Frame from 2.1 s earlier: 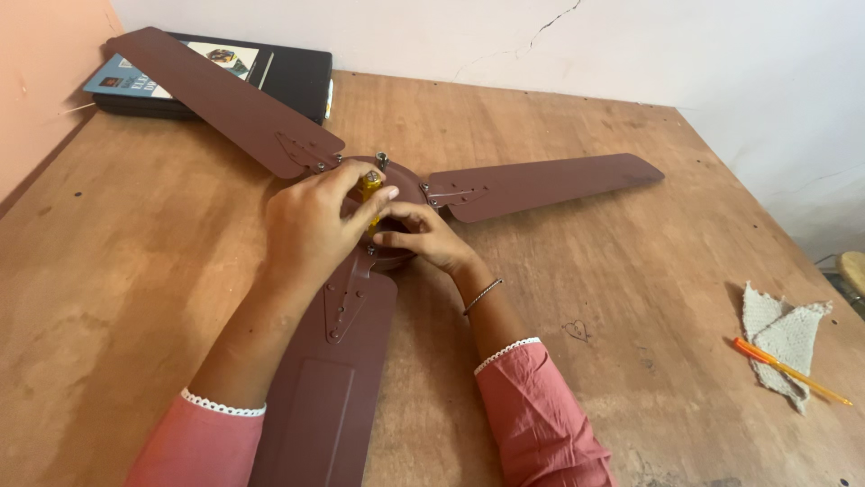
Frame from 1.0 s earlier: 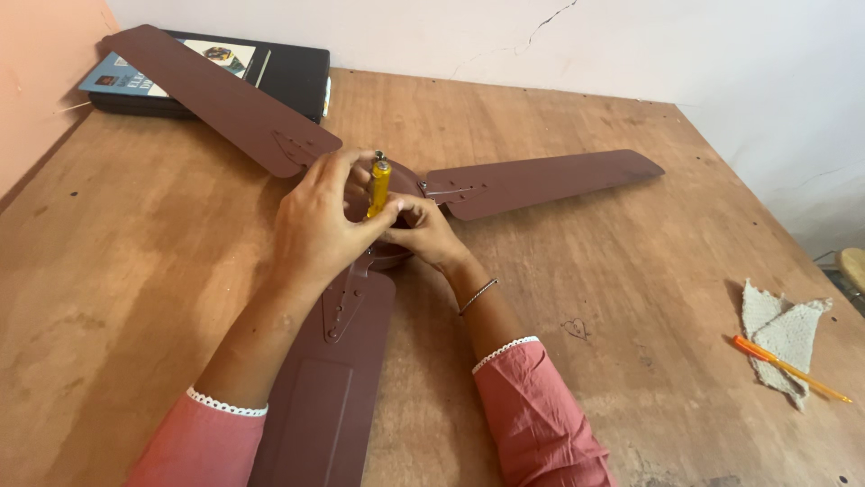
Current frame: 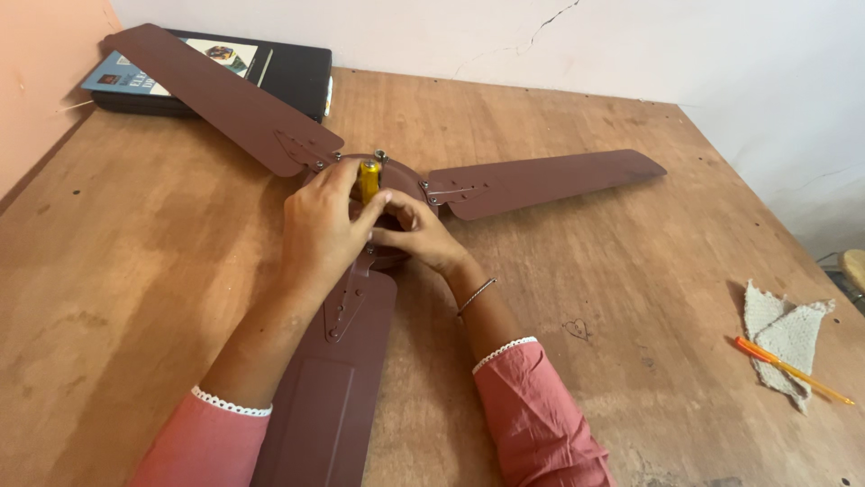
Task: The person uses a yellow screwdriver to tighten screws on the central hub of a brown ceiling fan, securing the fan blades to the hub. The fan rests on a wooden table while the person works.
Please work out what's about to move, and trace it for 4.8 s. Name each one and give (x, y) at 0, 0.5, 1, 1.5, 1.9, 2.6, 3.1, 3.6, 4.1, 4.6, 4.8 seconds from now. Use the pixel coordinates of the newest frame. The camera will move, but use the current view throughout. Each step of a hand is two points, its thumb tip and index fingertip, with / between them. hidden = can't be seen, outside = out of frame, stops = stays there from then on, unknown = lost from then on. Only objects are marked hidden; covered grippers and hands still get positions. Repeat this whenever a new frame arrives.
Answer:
yellow screwdriver: (369, 189) (374, 189) (370, 193) (370, 189) (382, 197) (389, 187) (399, 200) (380, 190) (378, 196) (407, 200) (397, 202)
left hand: (386, 192)/(368, 164) (396, 196)/(361, 161) (386, 199)/(364, 168) (386, 192)/(359, 176) (395, 205)/(386, 146) (384, 202)/(378, 154) (412, 211)/(387, 191) (388, 197)/(370, 182) (389, 217)/(389, 180) (413, 215)/(374, 181) (408, 210)/(383, 193)
right hand: (372, 238)/(365, 205) (373, 232)/(371, 210) (382, 234)/(371, 205) (369, 236)/(366, 210) (372, 234)/(370, 218) (380, 232)/(367, 214) (367, 224)/(368, 210) (362, 231)/(358, 197) (381, 236)/(378, 224) (365, 233)/(387, 222) (360, 229)/(365, 211)

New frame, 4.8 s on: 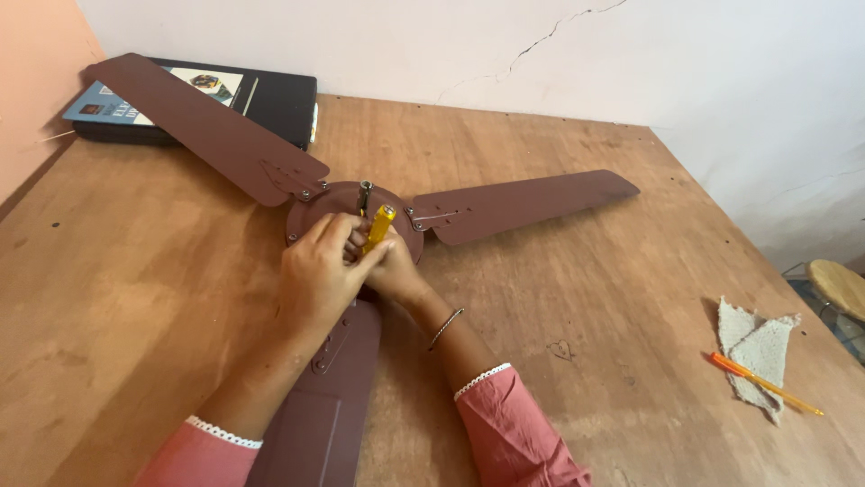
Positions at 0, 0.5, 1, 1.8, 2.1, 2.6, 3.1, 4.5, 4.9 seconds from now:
yellow screwdriver: (377, 233) (348, 220) (343, 233) (351, 160) (420, 159) (419, 163) (418, 159) (447, 153) (433, 158)
left hand: (389, 240)/(363, 224) (362, 228)/(336, 216) (368, 243)/(338, 237) (372, 165)/(333, 134) (431, 160)/(415, 139) (435, 163)/(413, 144) (432, 161)/(410, 141) (443, 163)/(453, 132) (444, 157)/(429, 145)
right hand: (342, 257)/(347, 239) (357, 262)/(355, 255) (351, 268)/(362, 260) (435, 217)/(441, 204) (434, 214)/(438, 207) (431, 201)/(439, 206) (431, 195)/(435, 191) (427, 196)/(434, 189) (425, 201)/(429, 189)

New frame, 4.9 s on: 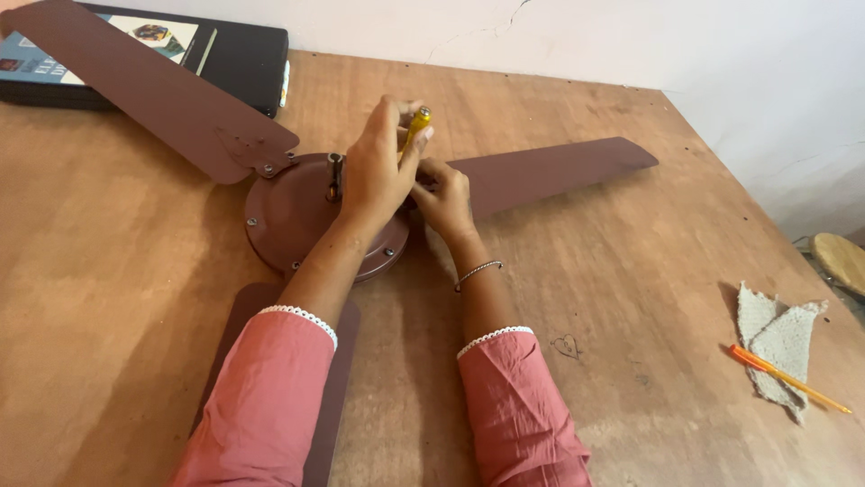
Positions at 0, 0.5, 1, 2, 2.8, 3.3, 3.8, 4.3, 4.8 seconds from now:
yellow screwdriver: (415, 131) (441, 157) (438, 156) (432, 136) (409, 133) (424, 147) (428, 124) (424, 147) (428, 132)
left hand: (428, 130)/(411, 115) (467, 158)/(439, 146) (466, 156)/(442, 139) (443, 134)/(436, 119) (430, 131)/(409, 103) (441, 151)/(408, 145) (420, 138)/(422, 120) (433, 161)/(408, 136) (421, 150)/(419, 122)
right hand: (408, 180)/(411, 166) (413, 177)/(423, 149) (419, 165)/(424, 162) (417, 170)/(428, 145) (412, 176)/(413, 158) (412, 172)/(419, 149) (413, 170)/(423, 154) (410, 178)/(417, 159) (410, 177)/(407, 151)

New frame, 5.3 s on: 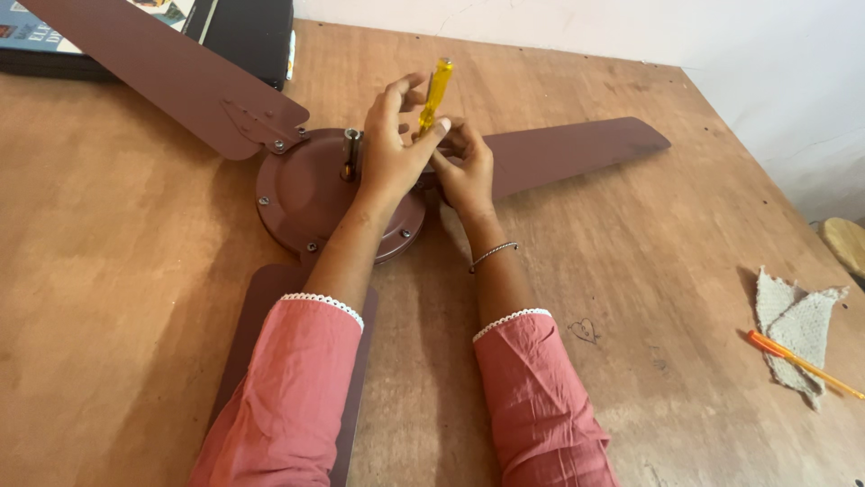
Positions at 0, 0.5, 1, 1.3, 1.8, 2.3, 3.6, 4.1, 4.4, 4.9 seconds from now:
yellow screwdriver: (432, 100) (428, 99) (428, 96) (424, 85) (437, 106) (441, 101) (435, 112) (423, 89) (429, 97) (425, 90)
left hand: (443, 123)/(421, 80) (438, 119)/(434, 113) (442, 116)/(425, 93) (428, 107)/(424, 93) (448, 122)/(420, 99) (442, 125)/(425, 108) (448, 123)/(427, 112) (431, 112)/(417, 88) (446, 124)/(412, 100) (425, 124)/(409, 73)
right hand: (428, 144)/(436, 123) (413, 155)/(422, 128) (422, 148)/(428, 125) (422, 150)/(420, 126) (425, 146)/(431, 125) (420, 155)/(423, 128) (421, 151)/(432, 128) stops

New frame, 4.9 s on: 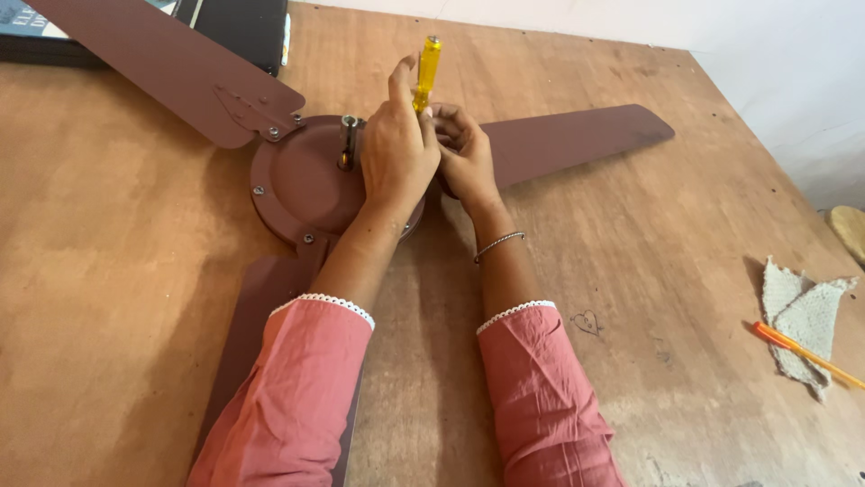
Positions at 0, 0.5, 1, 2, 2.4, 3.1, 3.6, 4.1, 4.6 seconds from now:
yellow screwdriver: (424, 78) (453, 89) (428, 79) (440, 90) (412, 89) (428, 87) (425, 76) (435, 99) (422, 88)
left hand: (425, 114)/(408, 62) (446, 111)/(419, 88) (435, 103)/(420, 64) (442, 106)/(413, 72) (434, 108)/(405, 75) (437, 106)/(392, 64) (423, 105)/(416, 94) (443, 110)/(423, 86) (439, 111)/(407, 69)
right hand: (424, 137)/(428, 110) (418, 133)/(428, 120) (424, 136)/(420, 121) (413, 135)/(428, 114) (421, 133)/(421, 118) (413, 136)/(419, 117) (415, 137)/(412, 120) (415, 140)/(422, 120) (417, 138)/(423, 122)

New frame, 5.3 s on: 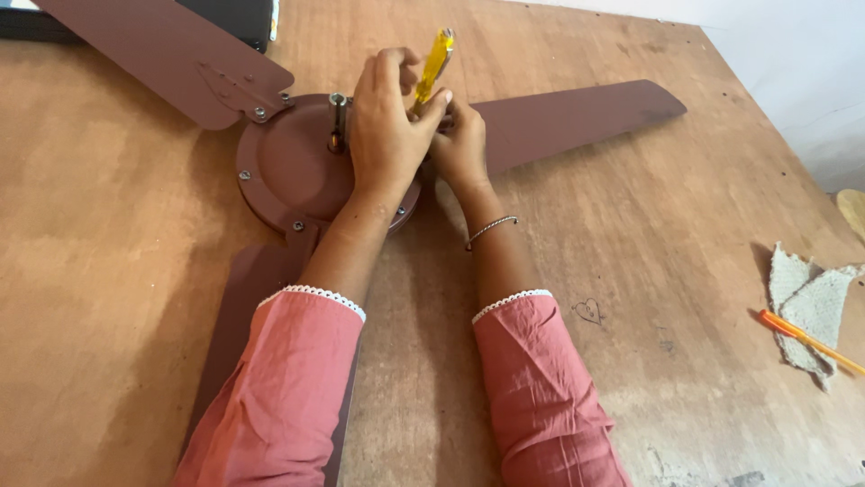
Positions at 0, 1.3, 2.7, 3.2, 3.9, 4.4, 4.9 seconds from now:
yellow screwdriver: (431, 72) (423, 57) (413, 60) (402, 52) (411, 74) stops
left hand: (442, 94)/(412, 63) (417, 94)/(410, 42) (425, 82)/(401, 73) (414, 70)/(392, 51) (436, 101)/(411, 95) (440, 105)/(413, 98) (434, 112)/(406, 102)
right hand: (412, 115)/(425, 106) (412, 117)/(421, 104) (415, 121)/(425, 115) (416, 121)/(415, 112) (429, 108)/(425, 96) (429, 111)/(425, 100) (446, 107)/(440, 98)

